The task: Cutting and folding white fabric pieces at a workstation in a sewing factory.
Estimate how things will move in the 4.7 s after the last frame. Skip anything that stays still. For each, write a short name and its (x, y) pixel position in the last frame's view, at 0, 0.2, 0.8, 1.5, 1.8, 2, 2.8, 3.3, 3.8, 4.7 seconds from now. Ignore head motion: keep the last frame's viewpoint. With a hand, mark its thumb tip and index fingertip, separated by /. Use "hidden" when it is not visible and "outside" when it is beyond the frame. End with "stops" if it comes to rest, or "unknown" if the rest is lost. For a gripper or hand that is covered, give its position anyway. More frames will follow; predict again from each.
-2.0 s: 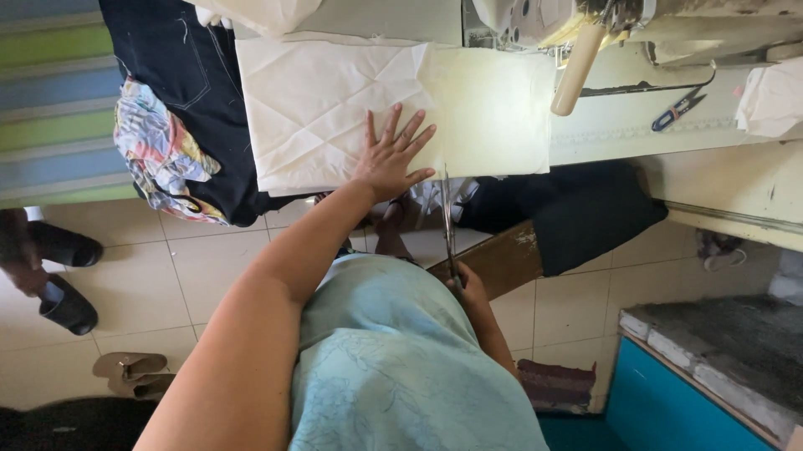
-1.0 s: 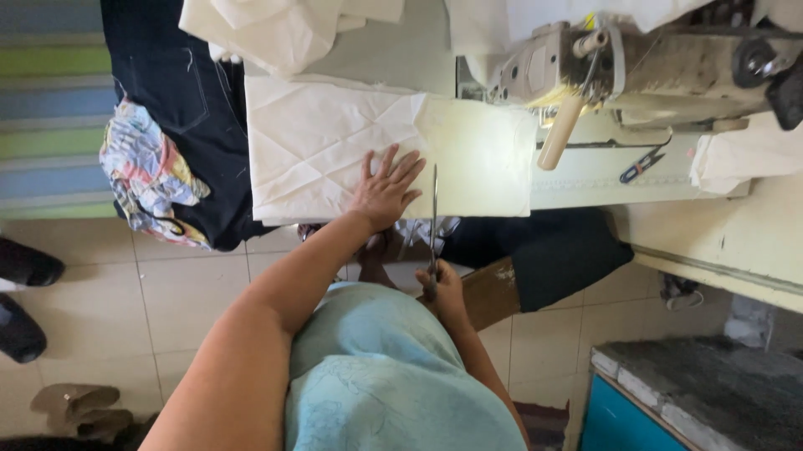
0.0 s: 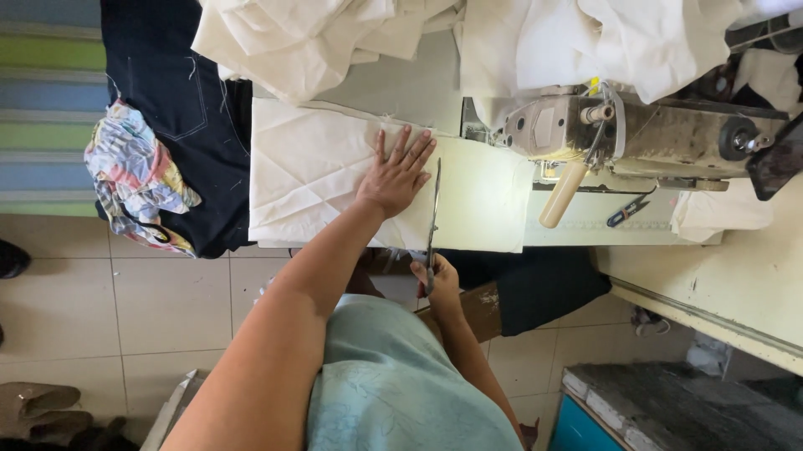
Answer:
large metal tailor's scissors: (432, 233) (434, 222) (438, 199) (485, 339) (488, 309) (482, 301) (449, 286) (440, 302) (434, 286) (433, 283)
folded cream fabric panel: (358, 175) (351, 175) (348, 176) (352, 187) (352, 187) (356, 186) (415, 147) (416, 158) (415, 151) (412, 158)
rectangular white fabric piece: hidden hidden (488, 194) (492, 127) (498, 94) (502, 76) hidden hidden hidden hidden
left hand: (429, 175)/(435, 141) (429, 175)/(434, 140) (432, 175)/(433, 137) (469, 84)/(467, 87) unknown
right hand: (409, 261)/(423, 275) (415, 246)/(423, 262) (416, 221)/(429, 237) (458, 351)/(466, 368) (460, 333)/(466, 333) (462, 331)/(462, 330) (432, 312)/(439, 314) (433, 339)/(436, 341) (424, 318)/(426, 323) (417, 316)/(425, 325)

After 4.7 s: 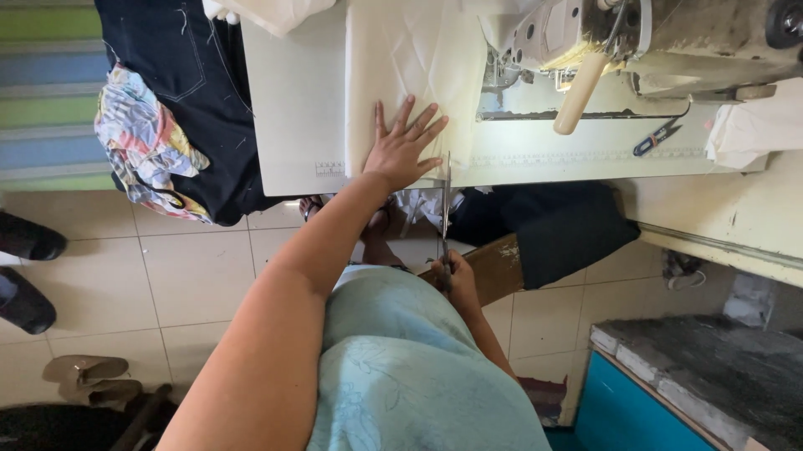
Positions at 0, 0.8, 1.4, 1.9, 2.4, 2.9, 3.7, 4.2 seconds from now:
large metal tailor's scissors: (445, 225) (442, 222) (443, 224) (442, 217) (442, 220) (438, 215) (437, 201) (435, 211)
folded cream fabric panel: (413, 88) (409, 92) (408, 98) (407, 104) (405, 103) (402, 116) (399, 135) (402, 144)
left hand: (443, 160)/(449, 121) (440, 180)/(440, 130) (439, 187)/(441, 137) (432, 179)/(429, 130) (430, 187)/(429, 130) (428, 168)/(427, 139) (428, 186)/(423, 135) (424, 133)/(424, 96)
right hand: (430, 259)/(439, 268) (426, 256)/(438, 267) (424, 255)/(439, 263) (432, 251)/(437, 256) (420, 255)/(435, 264) (415, 252)/(431, 262) (420, 229)/(425, 245) (421, 243)/(425, 249)

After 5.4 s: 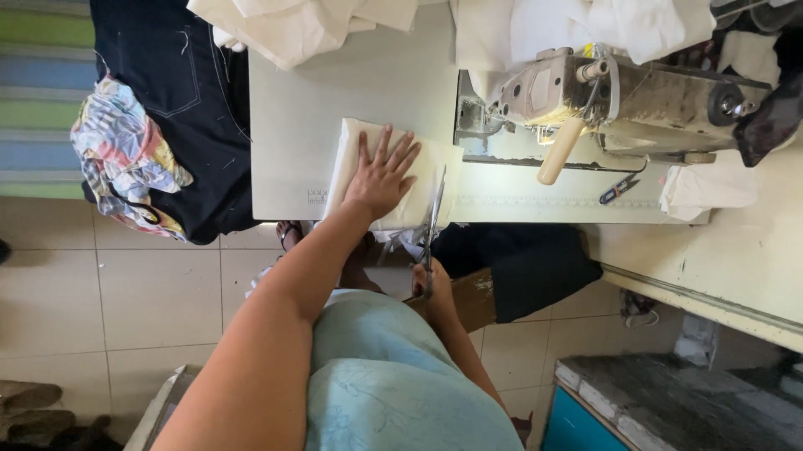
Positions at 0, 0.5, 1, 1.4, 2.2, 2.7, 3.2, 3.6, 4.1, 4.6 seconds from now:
large metal tailor's scissors: (430, 233) (432, 228) (442, 242) (476, 280) (448, 272) (433, 273) (434, 275) (449, 265) stops
folded cream fabric panel: (391, 178) (382, 183) (383, 185) (376, 151) (395, 123) (400, 160) stops
left hand: (415, 179)/(418, 144) (416, 200)/(417, 160) (414, 201)/(421, 165) (420, 157)/(429, 129) (398, 98)/(408, 85) (394, 221)/(404, 210) (409, 204)/(404, 204) (425, 194)/(432, 165) (426, 199)/(431, 166) (431, 186)/(436, 157)
right hand: (412, 260)/(416, 275) (412, 259)/(418, 274) (418, 264)/(426, 278) (449, 295)/(455, 310) (451, 305)/(435, 306) (442, 318)/(423, 308) (437, 318)/(429, 304) (480, 299)/(435, 292) (467, 294)/(442, 295) (483, 293)/(443, 296)

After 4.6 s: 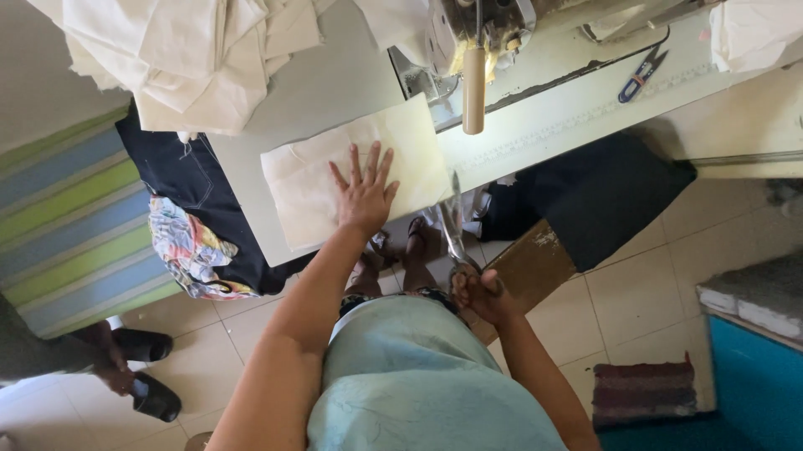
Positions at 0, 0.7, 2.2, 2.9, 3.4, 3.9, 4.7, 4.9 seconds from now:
large metal tailor's scissors: (455, 244) (452, 213) (528, 136) (539, 128) stops
folded cream fabric panel: (356, 170) (359, 183) (368, 200) outside outside outside hidden hidden
rectangular white fabric piece: hidden hidden hidden hidden hidden hidden outside (357, 14)
left hand: (398, 181)/(392, 150) (403, 201)/(403, 168) (365, 167)/(357, 162) outside outside outside (371, 51)/(366, 24) (360, 59)/(360, 38)
right hand: (496, 264)/(461, 279) (479, 242)/(441, 254) (506, 169)/(515, 178) (483, 130)/(501, 106) (455, 126)/(479, 112) (454, 136)/(468, 112) (431, 161)/(442, 141) (395, 169)/(393, 135)

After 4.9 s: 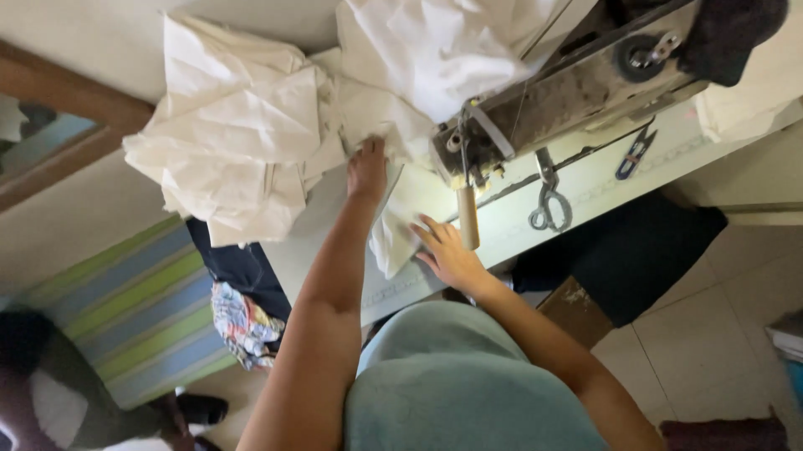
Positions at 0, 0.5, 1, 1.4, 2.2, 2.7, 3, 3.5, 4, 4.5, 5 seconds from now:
rectangular white fabric piece: (379, 123) (375, 165) (527, 208) (578, 172) (578, 172) (578, 172) (578, 172) (578, 172) (578, 172) (578, 172) (567, 175)
white fabric piece with angled corners: (408, 219) (432, 240) (423, 238) (419, 232) (401, 227) (403, 227) (383, 236) (393, 251) (391, 263) (383, 258) (386, 274)
left hand: (384, 160)/(383, 144) (379, 198)/(379, 198) (422, 274)/(426, 265) (387, 244)/(368, 228) (359, 269)/(337, 255) (331, 259)/(318, 256) (299, 284)/(287, 281) (339, 274)/(329, 253) (349, 278)/(341, 250) (309, 274)/(286, 256) (411, 302)/(421, 293)
right hand: (419, 255)/(415, 226) (437, 266)/(439, 244) (553, 202)/(563, 194) (487, 230)/(492, 217) (365, 253)/(358, 247) (489, 246)/(499, 229) (482, 245)/(481, 216) (388, 256)/(368, 243) (461, 212)/(463, 212) (449, 231)/(443, 213) (599, 192)/(595, 190)

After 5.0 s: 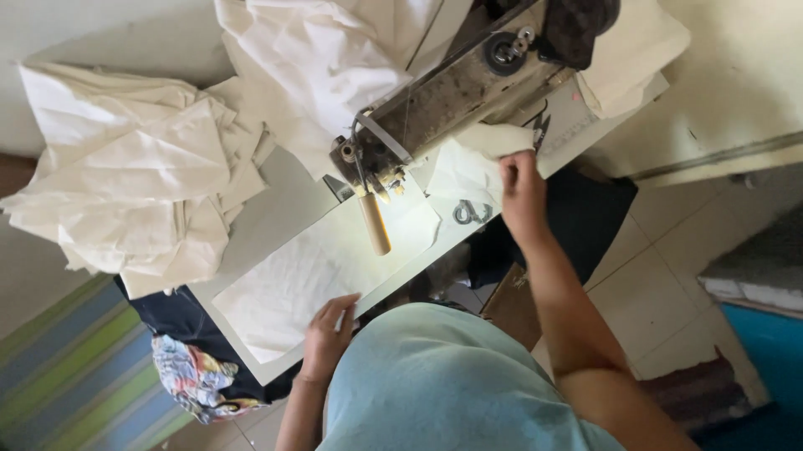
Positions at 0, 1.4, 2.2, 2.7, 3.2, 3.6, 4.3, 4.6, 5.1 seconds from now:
rectangular white fabric piece: (477, 160) (244, 280) (322, 255) (327, 260) (331, 257) (329, 263) (314, 268) (325, 263) (325, 263)
left hand: (349, 308)/(357, 297) (161, 407)/(161, 392) (268, 345)/(256, 331) (267, 353)/(250, 337) (261, 353)/(238, 354) (298, 308)/(287, 287) (236, 313)/(218, 296) (296, 207)/(298, 196) (249, 107)/(254, 104)
right hand: (502, 170)/(498, 169) (367, 256)/(376, 251) (406, 246)/(406, 229) (412, 254)/(404, 234) (414, 252)/(410, 229) (416, 252)/(408, 230) (380, 228)/(376, 204) (399, 227)/(405, 198) (411, 275)/(404, 271)

